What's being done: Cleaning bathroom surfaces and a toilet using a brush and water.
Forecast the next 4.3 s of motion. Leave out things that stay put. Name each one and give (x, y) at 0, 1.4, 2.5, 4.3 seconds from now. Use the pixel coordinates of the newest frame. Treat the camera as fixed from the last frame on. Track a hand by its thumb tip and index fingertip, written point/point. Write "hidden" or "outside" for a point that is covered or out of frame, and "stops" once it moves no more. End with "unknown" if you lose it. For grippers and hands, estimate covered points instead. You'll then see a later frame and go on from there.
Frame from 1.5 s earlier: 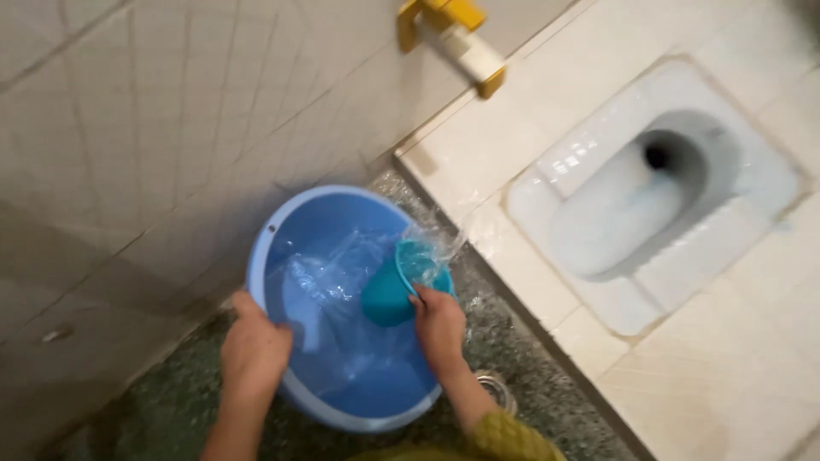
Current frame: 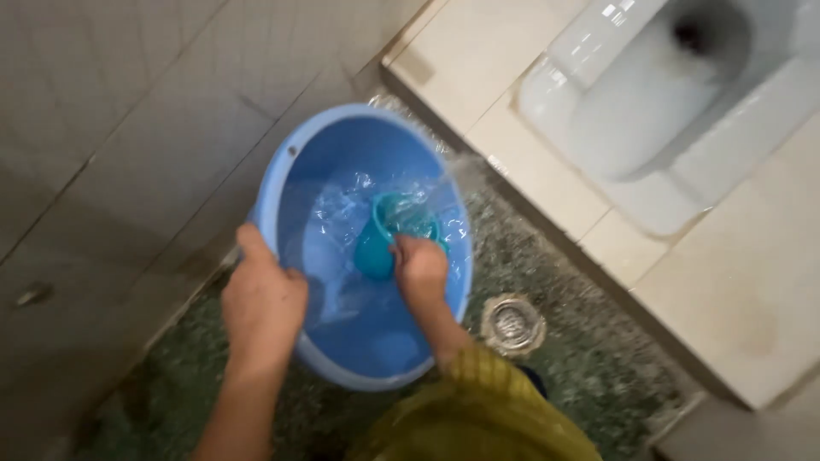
blue plastic basin: (363, 247) (359, 243) (352, 257) (442, 220)
teal plastic mug: (392, 234) (349, 277) (513, 115) hidden
left hand: (288, 270)/(254, 238) (289, 258)/(266, 228) (284, 291)/(248, 271) outside
right hand: (396, 248)/(400, 243) (374, 251)/(375, 249) (575, 57)/(566, 65) (489, 219)/(498, 203)

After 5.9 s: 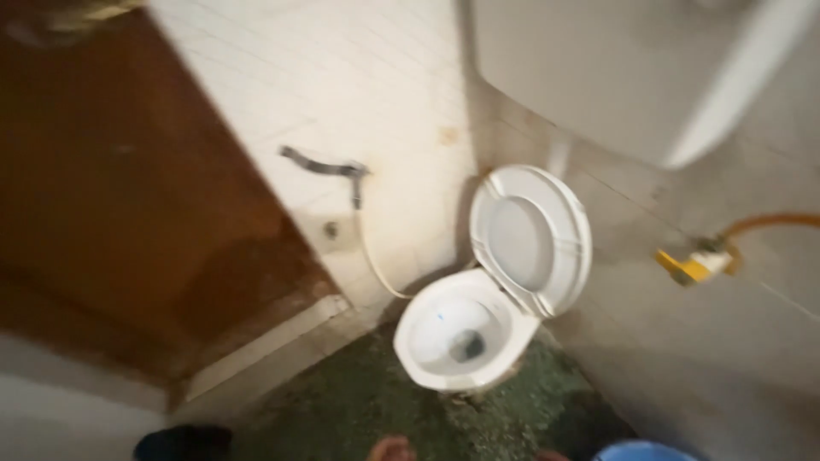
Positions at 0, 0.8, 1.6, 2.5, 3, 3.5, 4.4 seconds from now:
chrome hand sprayer with cream hose: (356, 184) (361, 179) (414, 236) (297, 377) (285, 362) (284, 363) (275, 401)
left hand: (404, 427)/(408, 422) (309, 288)/(317, 284) (349, 306)/(362, 304) (238, 390)/(248, 394) (230, 366)/(231, 371) (230, 371)/(230, 377) (220, 400)/(220, 404)
right hand: (536, 433)/(542, 419) (363, 167)/(371, 171) (397, 240)/(420, 224) (306, 378)/(306, 368) (289, 369)/(294, 360) (287, 366)/(289, 357) (282, 400)/(286, 392)

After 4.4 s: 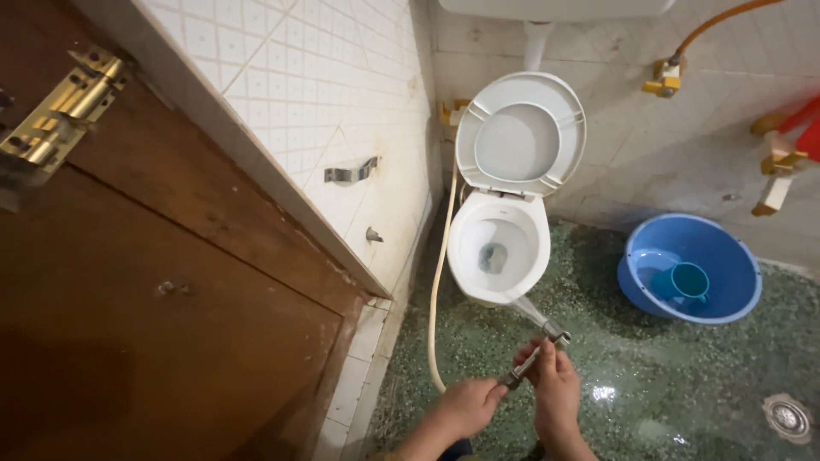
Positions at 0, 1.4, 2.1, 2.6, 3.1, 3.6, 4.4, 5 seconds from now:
chrome hand sprayer with cream hose: (537, 353) (574, 342) (549, 318) (631, 343) (711, 371) (731, 348) (686, 334) (679, 369)
left hand: (504, 390)/(494, 398) (540, 378)/(531, 387) (516, 353)/(515, 357) (571, 384)/(548, 382) (633, 408)/(594, 399) (705, 384)/(672, 384) (672, 368)/(646, 373) (674, 392)/(647, 392)
right hand: (549, 344)/(533, 344) (581, 344)/(568, 332) (547, 330)/(538, 313) (659, 349)/(627, 325) (747, 377)/(708, 355) (745, 346)/(715, 335) (698, 331)/(681, 324) (681, 371)/(664, 360)

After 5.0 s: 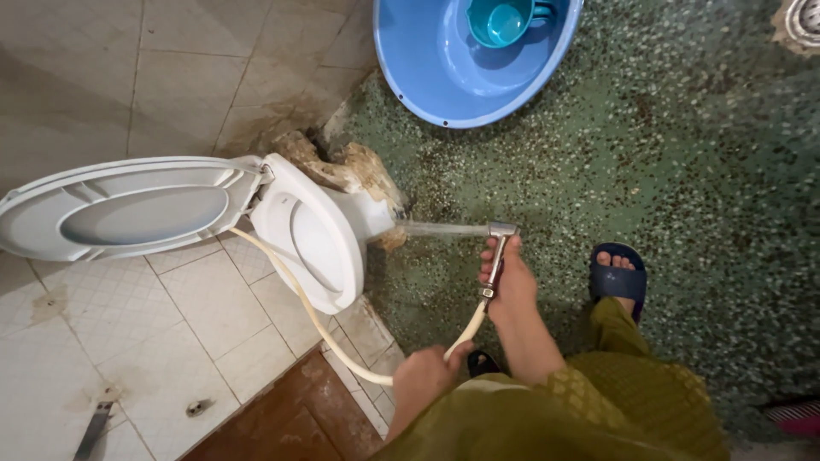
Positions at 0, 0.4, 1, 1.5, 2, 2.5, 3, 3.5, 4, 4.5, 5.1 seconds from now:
chrome hand sprayer with cream hose: (497, 256) (500, 272) (494, 284) (499, 301) (462, 304) (441, 293) (417, 363) (319, 439) outside (339, 452) (333, 458)
left hand: (468, 345)/(443, 370) (471, 356)/(446, 385) (471, 375)/(446, 400) (465, 385)/(441, 408) (432, 393)/(416, 414) (412, 390)/(403, 409) (405, 442)/(395, 452) outside (392, 444)/(398, 438) (360, 454)/(368, 441) outside/(364, 457)
right hand: (516, 239)/(488, 243) (521, 254)/(495, 258) (512, 266)/(487, 269) (521, 285)/(495, 284) (487, 289)/(460, 284) (471, 279)/(443, 271) (431, 352)/(419, 344) (297, 457)/(303, 452) outside/(303, 458) outside/(344, 448) outside/(341, 455)

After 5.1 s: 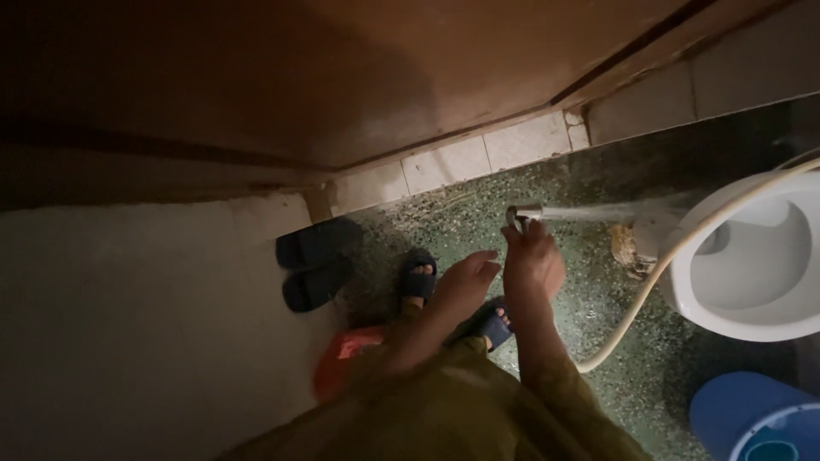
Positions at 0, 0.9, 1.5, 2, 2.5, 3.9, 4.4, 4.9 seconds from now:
chrome hand sprayer with cream hose: (520, 222) (530, 274) (580, 264) outside outside outside (726, 442) outside
left hand: (496, 266)/(495, 256) (490, 271)/(493, 263) (513, 272)/(513, 264) (674, 335)/(670, 319) outside outside (685, 444)/(666, 430) outside/(694, 454)
right hand: (507, 230)/(522, 238) (519, 285)/(532, 284) (568, 280)/(581, 277) outside outside outside (751, 441)/(727, 421) outside/(753, 444)

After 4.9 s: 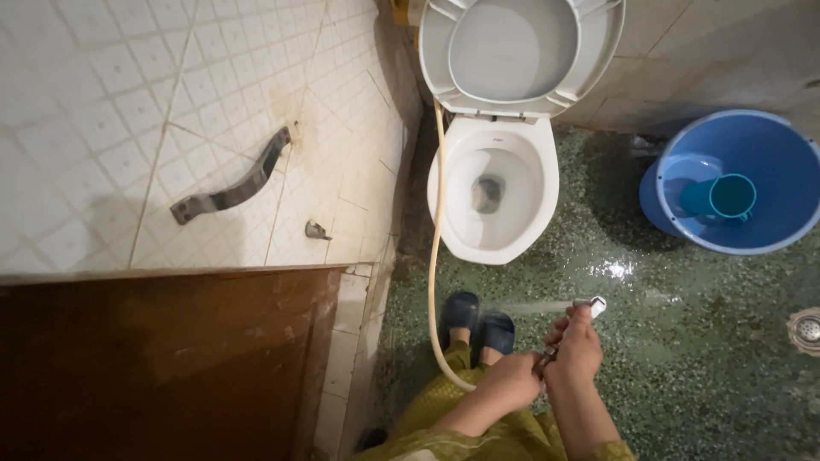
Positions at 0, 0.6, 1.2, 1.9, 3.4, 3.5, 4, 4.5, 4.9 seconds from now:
chrome hand sprayer with cream hose: (574, 327) (597, 390) (577, 347) (488, 244) (451, 195) (449, 192) (434, 232) (434, 211) (436, 184)
left hand: (544, 374)/(540, 370) (548, 420)/(542, 415) (521, 388)/(521, 379) (472, 250)/(487, 247) (438, 184)/(466, 190) (441, 187)/(459, 189) (442, 238)/(453, 230) (438, 228)/(440, 224) (445, 209)/(447, 187)
right hand: (586, 309)/(567, 312) (618, 375)/(596, 374) (601, 343)/(581, 336) (501, 261)/(484, 263) (462, 183)/(467, 177) (481, 161)/(469, 172) (447, 144)/(454, 159) (473, 189)/(463, 165) (478, 211)/(463, 193)

